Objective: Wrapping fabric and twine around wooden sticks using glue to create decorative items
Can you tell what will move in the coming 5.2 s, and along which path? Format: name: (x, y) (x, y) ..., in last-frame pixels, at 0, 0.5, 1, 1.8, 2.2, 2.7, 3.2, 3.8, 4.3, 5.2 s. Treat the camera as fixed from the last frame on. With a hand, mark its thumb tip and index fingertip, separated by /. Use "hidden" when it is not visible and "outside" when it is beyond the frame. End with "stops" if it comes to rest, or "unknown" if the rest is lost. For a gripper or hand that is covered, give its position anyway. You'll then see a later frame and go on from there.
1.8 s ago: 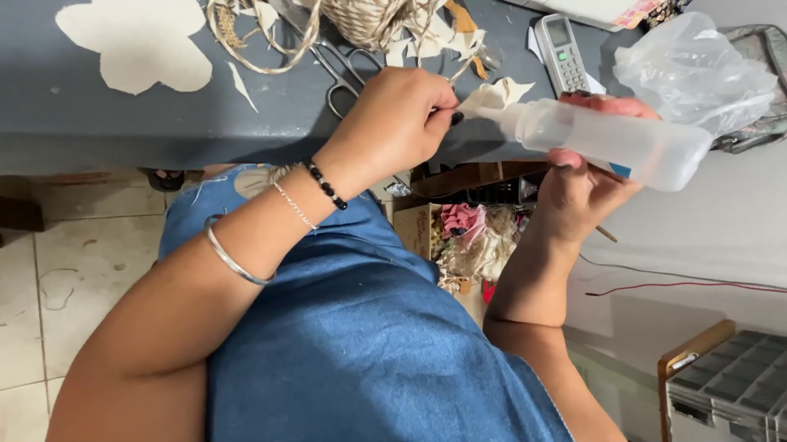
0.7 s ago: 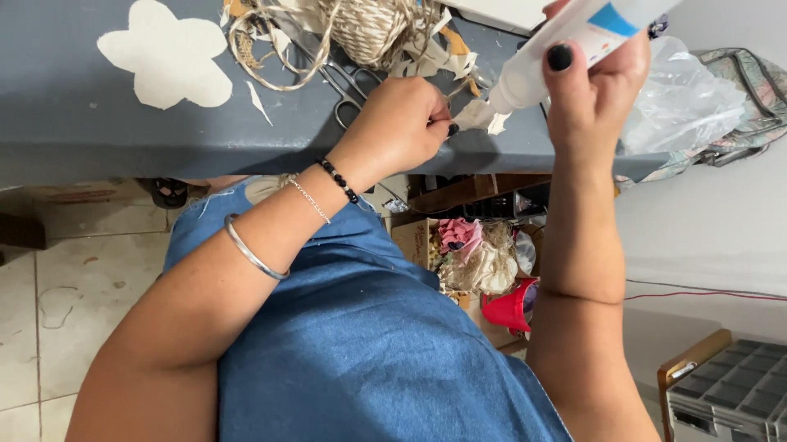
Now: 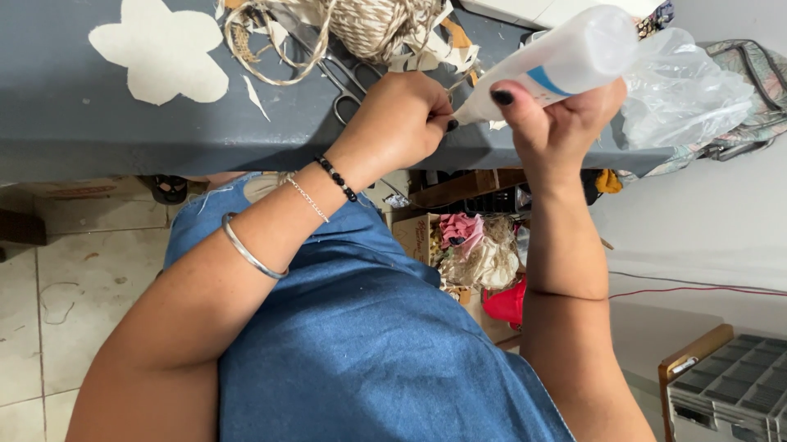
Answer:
translucent glue bottle: (553, 64) (551, 84) (544, 93) (546, 57) (613, 99) (641, 92) (677, 138) (649, 203) (677, 119) (555, 26)
wooden stick with fabric-wrapped ends: (375, 145) (373, 146) (372, 148) (371, 144) (365, 160) (383, 158) (413, 163) (413, 168) (416, 172) (379, 175)
left hand: (440, 116)/(442, 133) (435, 117)/(424, 136) (422, 121)/(417, 136) (436, 120)/(439, 134) (447, 149)/(455, 152) (477, 166)/(483, 166) (480, 148)/(490, 142) (468, 134)/(440, 171) (473, 149)/(477, 154) (434, 156)/(431, 173)
right hand: (500, 88)/(511, 90) (494, 105)/(543, 115) (482, 111)/(535, 85) (481, 83)/(534, 87) (556, 127)/(566, 83) (618, 118)/(585, 85) (675, 161)/(688, 98) (580, 215)/(628, 162) (642, 133)/(682, 108) (538, 37)/(557, 7)

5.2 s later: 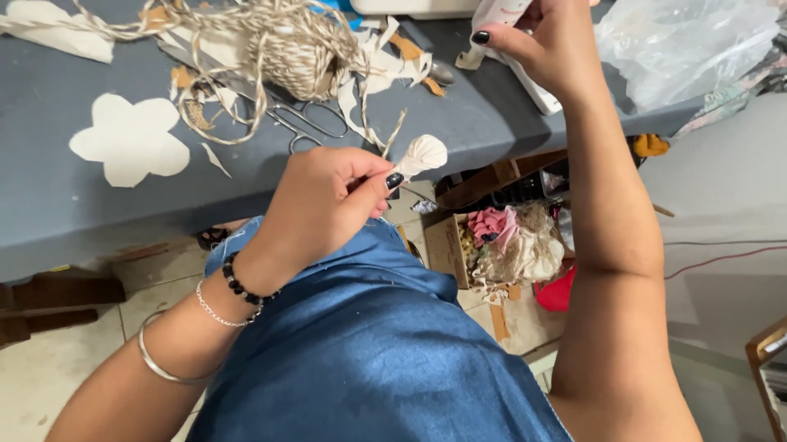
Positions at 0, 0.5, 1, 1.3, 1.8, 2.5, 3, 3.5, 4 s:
translucent glue bottle: (498, 15) (492, 4) (493, 0) (494, 2) outside (485, 6) stops
wooden stick with fabric-wrapped ends: (332, 209) (307, 199) (305, 188) (313, 207) (316, 242) (314, 247) (321, 248) (295, 264) (215, 253)
left hand: (383, 179)/(385, 195) (374, 167)/(339, 178) (376, 162)/(358, 182) (392, 195)/(374, 231) (377, 227)/(335, 247) (373, 228)/(334, 249) (379, 235)/(352, 255) (353, 247)/(364, 234) (307, 213)/(275, 238)
right hand: (484, 29)/outside outside (485, 1)/outside outside (487, 2)/(508, 1) (499, 3)/(507, 9) (480, 77)/(467, 66) (386, 177)/(380, 171) (360, 214)/(349, 211)

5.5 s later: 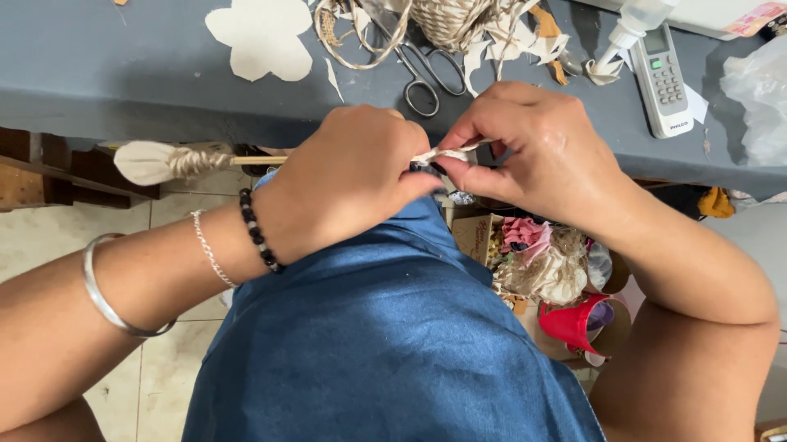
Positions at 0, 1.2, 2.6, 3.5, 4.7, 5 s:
wooden stick with fabric-wrapped ends: (307, 160) (300, 141) (321, 106) (329, 96) (332, 104) (349, 105)
left hand: (438, 188)/(397, 175) (428, 133)/(390, 165) (429, 95)/(395, 119) (435, 114)/(406, 131) (423, 116)/(442, 120) (442, 107)/(460, 105)
right hand: (442, 161)/(454, 149) (445, 160)/(443, 145) (454, 123)/(454, 116) (457, 118)/(472, 110) (477, 91)/(486, 72) (488, 78)/(477, 64)

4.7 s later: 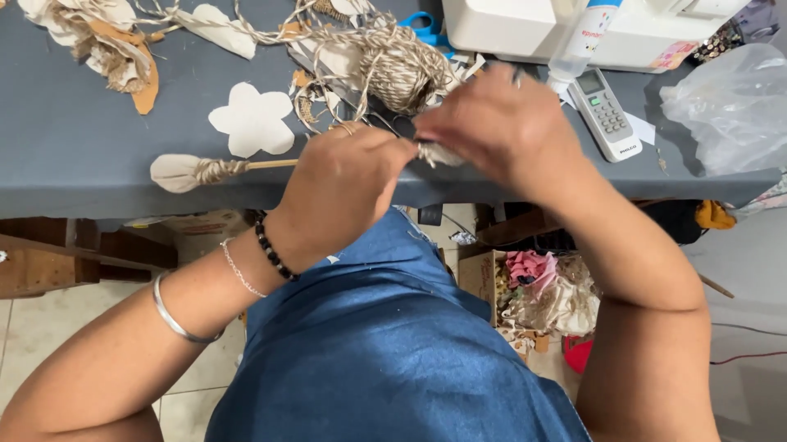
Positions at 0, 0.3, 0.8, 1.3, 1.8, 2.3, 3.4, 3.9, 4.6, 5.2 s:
wooden stick with fabric-wrapped ends: (310, 162) (321, 161) (313, 150) (325, 148) (325, 155) (319, 146) (281, 142) (281, 130) (276, 136) (264, 122)
left hand: (387, 163)/(403, 164) (397, 154)/(411, 150) (388, 143)/(396, 144) (405, 137)/(406, 126) (413, 149)/(382, 160) (394, 147)/(388, 154) (320, 138)/(338, 145) (357, 130)/(357, 148) (362, 130)/(333, 156) (340, 105)/(326, 135)
right hand: (421, 138)/(424, 122) (432, 127)/(424, 117) (420, 141)/(419, 136) (426, 141)/(418, 129) (413, 121)/(424, 123) (433, 124)/(434, 131) (410, 78)/(419, 65) (385, 65)/(380, 53) (371, 84)/(373, 70) (367, 109)/(369, 97)

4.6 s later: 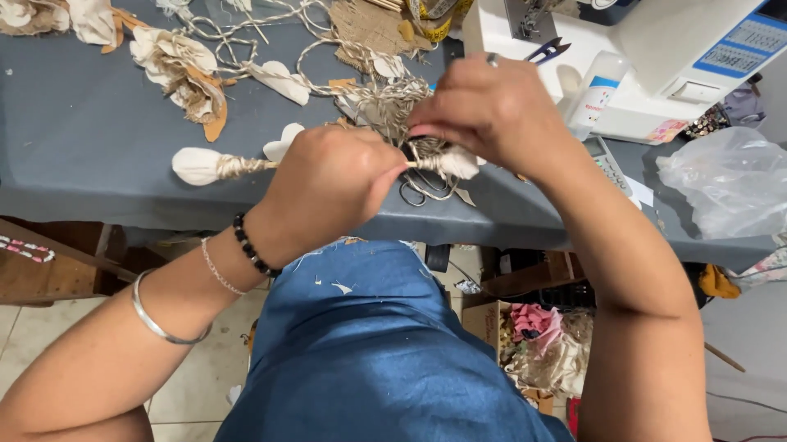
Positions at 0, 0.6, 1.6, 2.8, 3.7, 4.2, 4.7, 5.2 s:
wooden stick with fabric-wrapped ends: (326, 165) (317, 152) (339, 135) (330, 155) (292, 145) (299, 166) (301, 153) (334, 174)
left hand: (398, 166)/(371, 185) (382, 143)/(366, 168) (397, 129)/(397, 139) (398, 155)/(403, 150) (349, 127)/(360, 119) (361, 142)/(372, 148) (360, 132)/(373, 132) (378, 159)/(391, 150)
right hand: (412, 129)/(414, 118) (406, 148)/(410, 139) (434, 160)/(426, 150) (436, 127)/(432, 117) (413, 157)/(420, 134) (397, 144)/(396, 142) (415, 185)/(415, 170) (423, 149)/(423, 149)

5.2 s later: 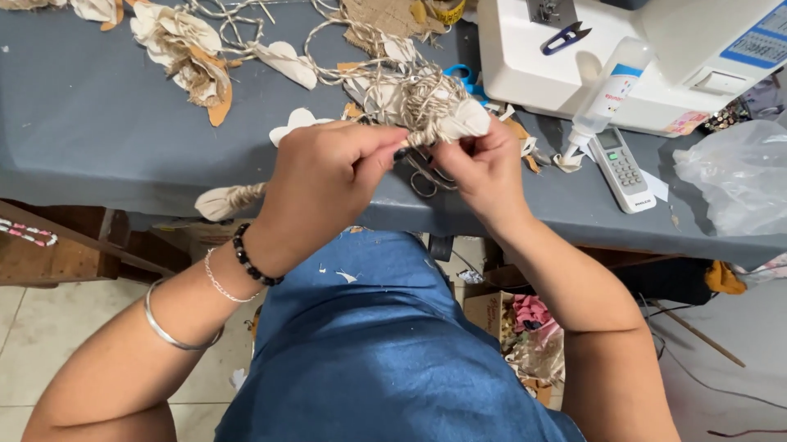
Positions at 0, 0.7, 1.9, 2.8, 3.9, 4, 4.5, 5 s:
wooden stick with fabric-wrapped ends: (344, 162) (294, 167) (332, 157) (290, 129) (301, 141) (293, 138) (311, 152) (274, 136)
left hand: (390, 147)/(404, 138) (356, 157)/(330, 184) (379, 142)/(392, 144) (340, 113)/(345, 119) (376, 128)/(392, 130) (366, 124)/(379, 133) (376, 150)/(383, 163) (352, 111)/(362, 131)
right hand: (436, 138)/(436, 138) (548, 66)/(540, 77) (437, 159)/(450, 157) (476, 159)/(503, 49) (416, 140)/(401, 130) (410, 159)/(393, 144) (447, 108)/(450, 97) (423, 167)/(422, 153)

